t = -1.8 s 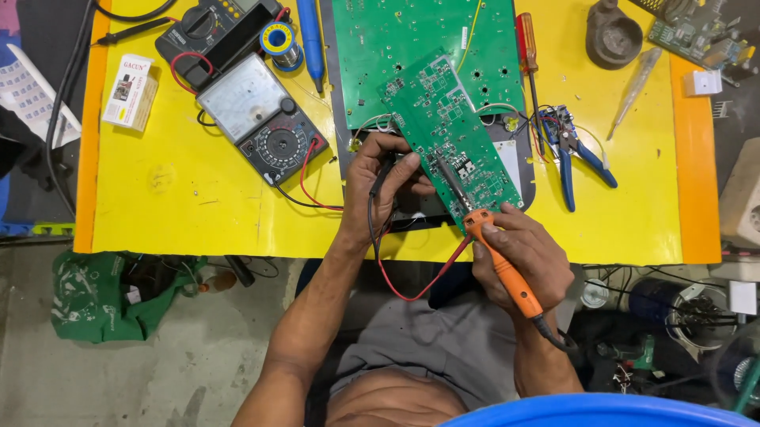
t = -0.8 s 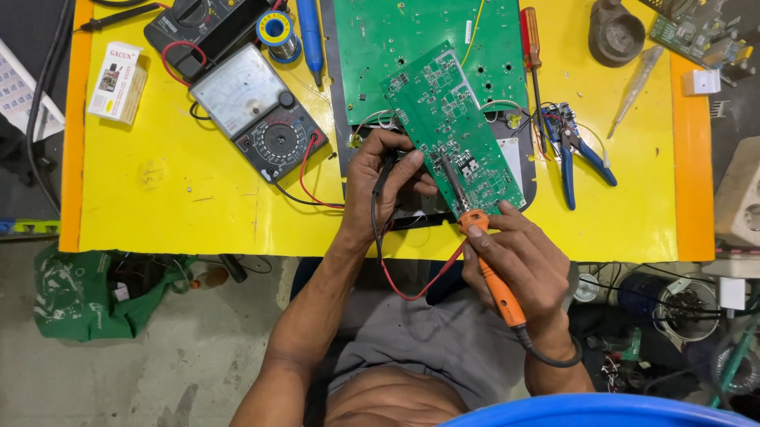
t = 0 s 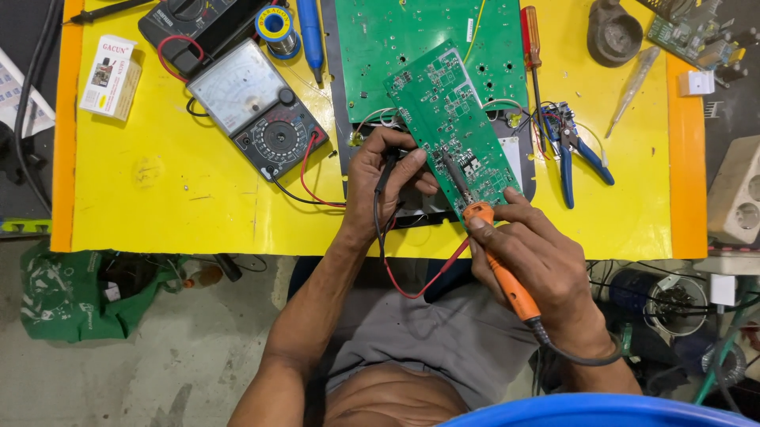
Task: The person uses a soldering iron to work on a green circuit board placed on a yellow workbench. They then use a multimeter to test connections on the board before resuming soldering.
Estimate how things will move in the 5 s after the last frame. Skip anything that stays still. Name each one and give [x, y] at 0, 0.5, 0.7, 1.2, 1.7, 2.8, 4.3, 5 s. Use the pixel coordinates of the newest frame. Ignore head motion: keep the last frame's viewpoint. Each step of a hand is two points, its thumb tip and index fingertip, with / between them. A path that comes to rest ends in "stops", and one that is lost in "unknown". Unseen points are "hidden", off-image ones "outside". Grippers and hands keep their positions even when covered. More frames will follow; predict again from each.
orange soldering iron: [488, 235] [474, 240] [475, 239] [464, 241] [464, 241] [480, 235] [511, 230] [509, 211]
black multimeter probe: [386, 173] [385, 174] [385, 174] [385, 174] [386, 174] [386, 173] [405, 166] [404, 165]
left hand: [419, 154]/[416, 148] [425, 154]/[413, 151] [426, 155]/[413, 151] [425, 154]/[412, 150] [421, 153]/[417, 147] [420, 153]/[416, 147] [435, 149]/[413, 139] [434, 150]/[414, 138]
right hand: [471, 235]/[471, 224] [466, 250]/[458, 236] [461, 248]/[460, 231] [449, 250]/[450, 228] [452, 245]/[445, 231] [465, 240]/[474, 225] [496, 237]/[509, 219] [502, 216]/[506, 201]

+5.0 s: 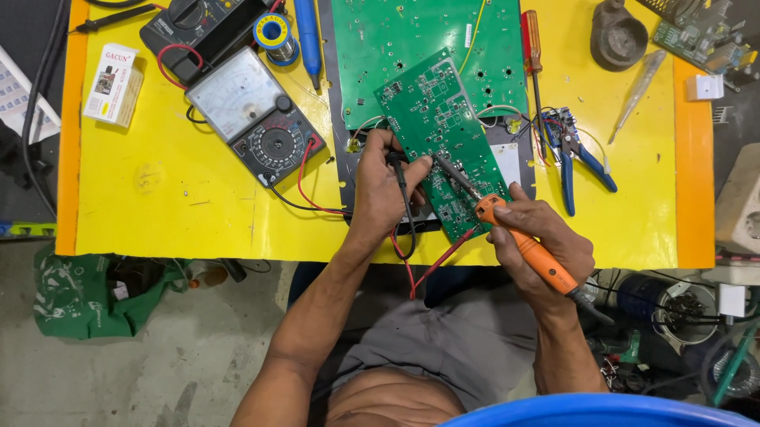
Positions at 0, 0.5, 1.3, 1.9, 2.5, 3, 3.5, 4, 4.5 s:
orange soldering iron: [502, 222] [509, 217] [523, 211] [550, 233] [472, 229] [458, 253] [452, 250] stops
black multimeter probe: [399, 173] [399, 173] [398, 173] [400, 234] [390, 263] [370, 212] [368, 205] [365, 204] [362, 198]
left hand: [428, 158]/[409, 146] [428, 156]/[411, 145] [427, 158]/[410, 148] [434, 220]/[409, 197] [435, 234]/[437, 234] [390, 163]/[392, 172] [394, 160]/[395, 165] [391, 158]/[395, 163] [389, 156]/[394, 158]
right hand: [495, 227]/[500, 211] [504, 222]/[505, 206] [524, 216]/[527, 199] [537, 250]/[560, 225] [449, 242]/[466, 233] [448, 262]/[456, 253] [442, 258]/[446, 248] [435, 257]/[438, 248] [434, 263]/[434, 254]

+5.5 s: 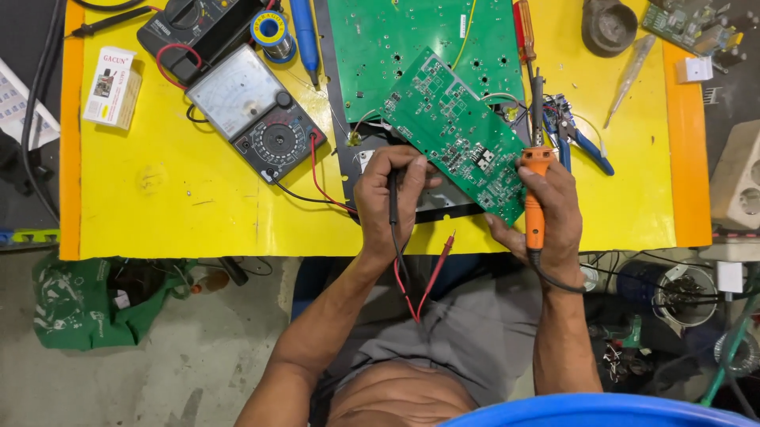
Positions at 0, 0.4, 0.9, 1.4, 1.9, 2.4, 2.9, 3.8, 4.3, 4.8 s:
orange soldering iron: [536, 166] [511, 235] [479, 240] [463, 243] [461, 242] [459, 242] [465, 241] [471, 242] [470, 241] [475, 235]
right hand: [488, 209]/[525, 169] [495, 259]/[516, 239] [469, 261]/[469, 245] [457, 261]/[449, 243] [458, 262]/[448, 249] [458, 262]/[448, 248] [454, 266]/[454, 243] [470, 265]/[460, 245] [466, 263]/[457, 246] [470, 258]/[462, 244]

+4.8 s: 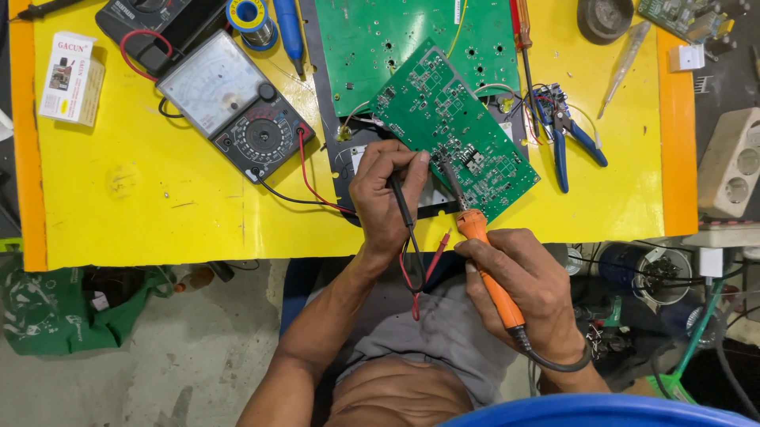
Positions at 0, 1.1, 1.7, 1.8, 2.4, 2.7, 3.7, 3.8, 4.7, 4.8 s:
orange soldering iron: [477, 237] [541, 241] [550, 173] [549, 170] [523, 200] [533, 204] outside outside [699, 21] [703, 20]
narrow green circuit board: [455, 130] [455, 130] [454, 136] [453, 135] [438, 146] [436, 146] stops
black multimeter probe: [401, 203] [393, 197] [396, 205] [395, 206] [388, 202] [384, 205] [377, 220] [376, 219] [366, 222] [353, 220]
thin solder wire: hidden hidden hidden hidden hidden hidden [405, 169] [408, 167] [398, 175] [393, 179]
left hand: [424, 157]/[422, 164] [417, 153]/[416, 157] [419, 162]/[422, 164] [420, 163]/[423, 166] [405, 150]/[404, 152] [404, 152]/[404, 153] [404, 175]/[397, 179] [405, 175]/[397, 177] [390, 177]/[386, 181] [371, 174]/[371, 179]
right hand: [472, 261]/[463, 246] [517, 264]/[522, 250] [495, 201]/[527, 178] [496, 198]/[528, 175] [485, 225]/[507, 203] [513, 232]/[531, 203] outside outside [687, 49]/[677, 32] [660, 83]/[656, 72]

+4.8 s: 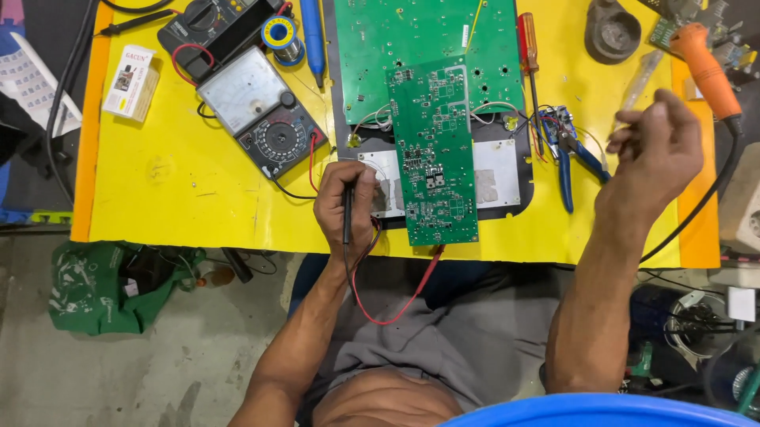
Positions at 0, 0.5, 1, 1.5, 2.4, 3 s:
black multimeter probe: [348, 215] [342, 144] [356, 132] [392, 257] [395, 242] [401, 195]
left hand: [368, 173]/[368, 178] [351, 103]/[354, 95] [357, 92]/[354, 96] [431, 209]/[438, 202] [428, 194]/[431, 188] [425, 153]/[421, 146]
right hand: [656, 104]/[655, 95] [521, 198]/[519, 188] [524, 207]/[519, 195] [446, 217]/[444, 205] [447, 191]/[439, 193] [583, 164]/[578, 154]

